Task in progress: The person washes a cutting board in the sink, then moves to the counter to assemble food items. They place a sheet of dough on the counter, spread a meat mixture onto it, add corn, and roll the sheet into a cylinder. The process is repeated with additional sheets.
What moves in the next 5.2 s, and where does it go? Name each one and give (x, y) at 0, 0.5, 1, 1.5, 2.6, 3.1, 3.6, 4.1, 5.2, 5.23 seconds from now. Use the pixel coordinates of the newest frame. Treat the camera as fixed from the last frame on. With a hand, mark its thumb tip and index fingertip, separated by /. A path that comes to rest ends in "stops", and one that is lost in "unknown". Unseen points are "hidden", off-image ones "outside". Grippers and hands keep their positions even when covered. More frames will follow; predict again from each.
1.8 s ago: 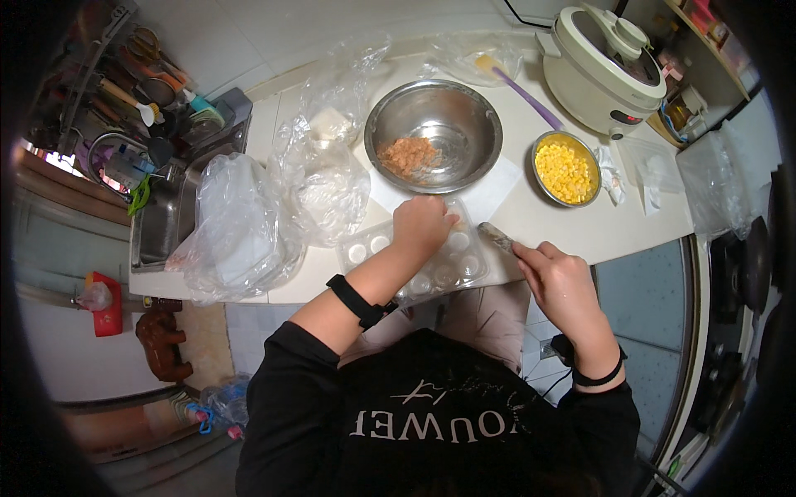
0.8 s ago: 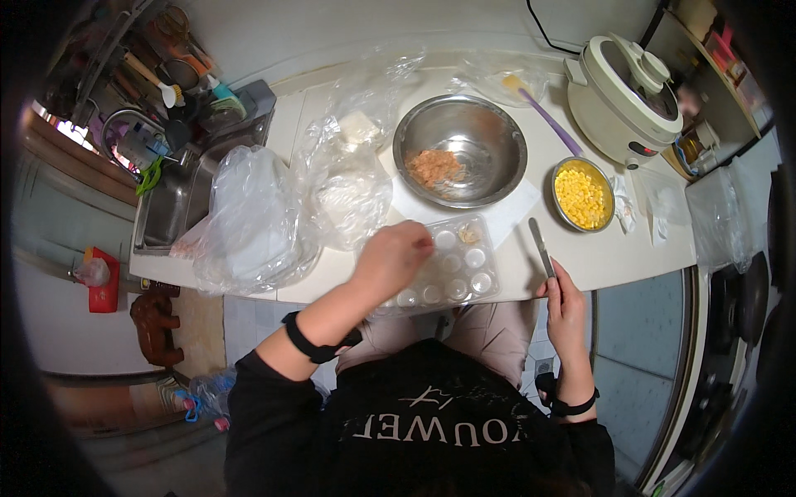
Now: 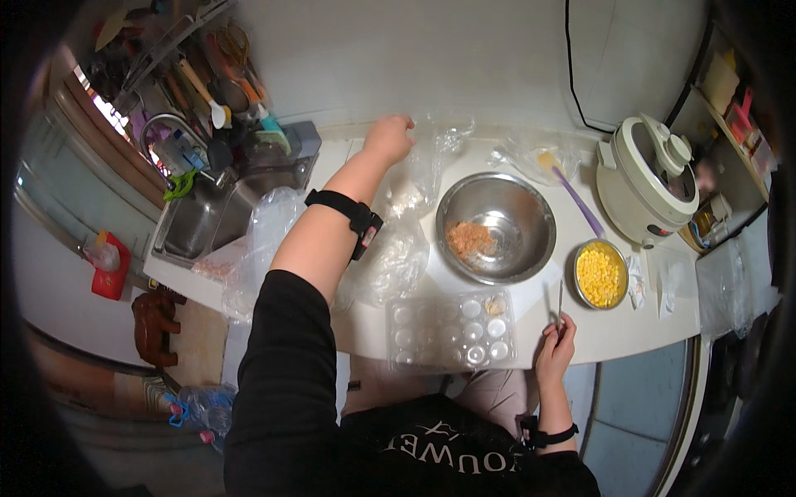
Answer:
clear plastic wrapper bag: (420, 159) (413, 167) (379, 173) (358, 177) stops
left hand: (411, 143)/(412, 127) (420, 161)/(425, 159) (360, 137)/(352, 144) (364, 205)/(343, 199) (379, 190)/(374, 180) (408, 210)/(401, 192) (392, 194)/(388, 175) (395, 202)/(385, 180) (388, 192)/(383, 177) (389, 193)/(384, 177)

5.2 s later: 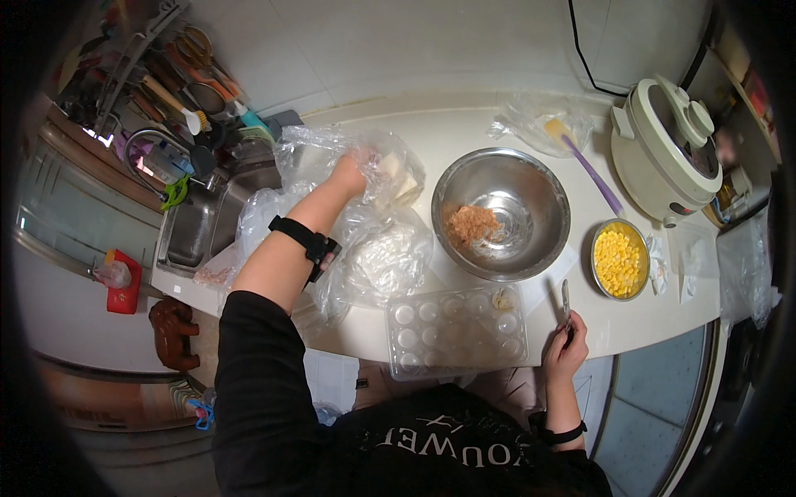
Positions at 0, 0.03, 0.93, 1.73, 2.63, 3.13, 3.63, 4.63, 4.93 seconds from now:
metal filling spatula: (566, 306) (566, 305) (566, 299) (564, 304) (568, 292) (569, 291) (575, 297) (492, 226) (490, 230)
thin stack of dough sheets: hidden hidden (401, 242) (382, 239) stops
single square dough sheet: hidden hidden hidden hidden hidden hidden (382, 210) (427, 255) (425, 253)
left hand: (382, 176)/(375, 160) (383, 177)/(376, 160) (400, 233)/(406, 223) (389, 143)/(395, 160) (402, 231)/(396, 226) (399, 246)/(393, 241) (348, 211)/(356, 206) (404, 239)/(425, 235) unknown
right hand: (567, 332)/(570, 314) (567, 332)/(570, 314) (567, 326)/(570, 309) (566, 330)/(568, 312) (567, 320)/(571, 303) (569, 319)/(573, 302) (573, 322)/(579, 305) (508, 240)/(499, 222) (500, 231)/(490, 223)

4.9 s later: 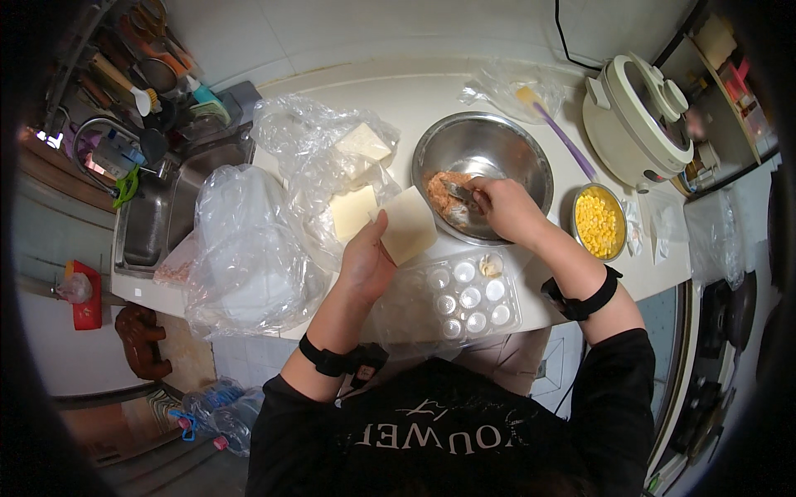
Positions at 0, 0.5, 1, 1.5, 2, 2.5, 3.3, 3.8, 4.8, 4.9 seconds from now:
metal filling spatula: (469, 196) (470, 190) (497, 181) (482, 189) (477, 200) (489, 183) (444, 238) (436, 262) (420, 276) (428, 268)
single square dough sheet: (403, 223) (399, 221) (395, 218) (408, 221) (407, 219) (405, 217) (419, 239) (394, 235) (402, 241) (398, 244)
dollop of minced meat: hidden hidden (463, 168) (460, 168) (457, 168) (453, 169) (414, 238) (392, 231) (400, 241) (397, 243)
right hand: (480, 197)/(468, 189) (480, 189)/(472, 185) (521, 183)/(505, 176) (492, 192)/(481, 184) (481, 195)/(472, 192) (519, 204)/(501, 190) (499, 274)/(459, 248) (498, 298)/(459, 274) (481, 305)/(445, 281) (488, 305)/(452, 279)

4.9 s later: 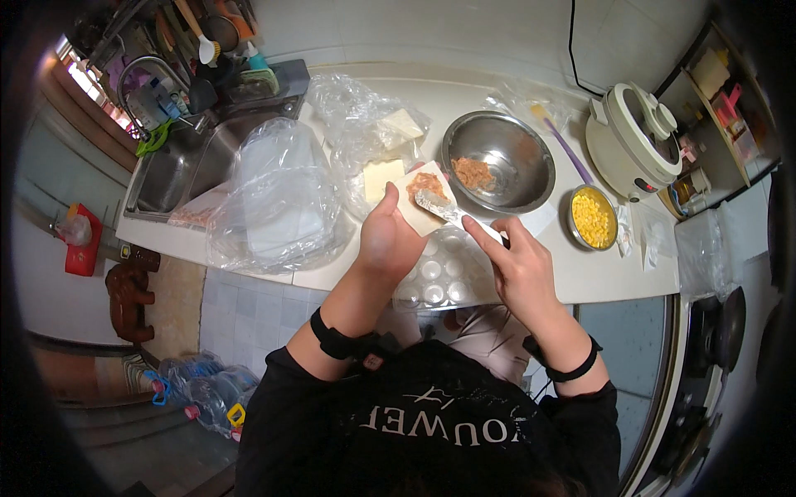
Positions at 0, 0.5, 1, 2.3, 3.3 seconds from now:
metal filling spatula: (450, 214) (448, 223) (472, 225) (449, 220) (454, 219)
single square dough sheet: (425, 198) (421, 203) (470, 249) (436, 231) (457, 248)
dollop of minced meat: (427, 191) (425, 198) (473, 244) (438, 225) (460, 243)
left hand: (394, 180)/(431, 165) (386, 186)/(421, 171) (450, 221)/(477, 227) (413, 206)/(442, 203) (436, 219)/(474, 220)
right hand: (497, 257)/(471, 221) (498, 259)/(484, 234) (499, 246)/(491, 257) (581, 225)/(579, 220) (474, 231)/(470, 223)

